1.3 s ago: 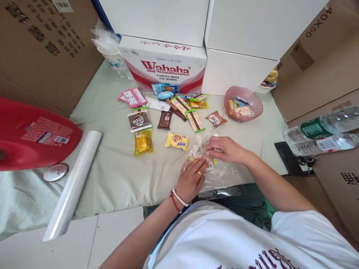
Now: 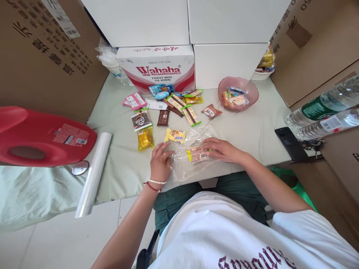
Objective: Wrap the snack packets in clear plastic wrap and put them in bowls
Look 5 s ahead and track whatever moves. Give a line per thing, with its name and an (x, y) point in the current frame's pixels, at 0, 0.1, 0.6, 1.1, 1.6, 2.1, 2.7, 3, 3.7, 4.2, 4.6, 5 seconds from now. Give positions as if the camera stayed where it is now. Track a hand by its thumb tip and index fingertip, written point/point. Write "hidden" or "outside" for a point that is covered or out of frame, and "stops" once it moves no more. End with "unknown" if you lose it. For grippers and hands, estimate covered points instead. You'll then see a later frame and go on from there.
clear plastic wrap sheet: (195, 155) (198, 156) (207, 153) (202, 150) (204, 152) (211, 156) (207, 156) (208, 157) (205, 152) stops
stack of yellow-edged snack packets: (199, 155) (201, 153) (203, 154) (203, 154) (203, 156) (205, 155) (205, 159) (206, 161) (207, 158) (207, 156) (202, 159) (202, 159)
left hand: (168, 157)/(175, 153) (167, 163)/(179, 153) (182, 168)/(184, 169) (178, 171)/(182, 164) (188, 165)/(188, 166) (186, 172)/(188, 172) (185, 171)/(186, 171) (186, 174)/(187, 169) (186, 166)/(186, 167) (181, 165)/(182, 167) (177, 166)/(179, 167) (175, 163)/(180, 165)
right hand: (207, 154)/(200, 150) (218, 150)/(208, 151) (226, 159)/(214, 157) (220, 154)/(215, 156) (225, 158)/(219, 161) (221, 141)/(217, 141) (212, 162)/(202, 151) (213, 165)/(203, 153) (227, 153)/(223, 154) (224, 143)/(220, 138) (202, 165)/(194, 153) (202, 165)/(194, 153)

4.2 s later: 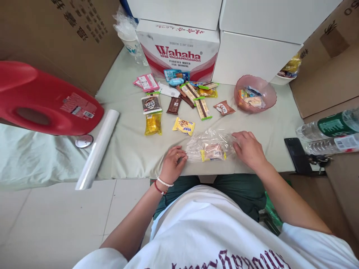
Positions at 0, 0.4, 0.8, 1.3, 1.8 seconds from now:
left hand: (186, 156)/(187, 158) (182, 156)/(183, 158) (181, 153)/(185, 156) (183, 148)/(183, 152) (183, 144)/(182, 147)
right hand: (233, 142)/(229, 137) (207, 160)/(201, 147) stops

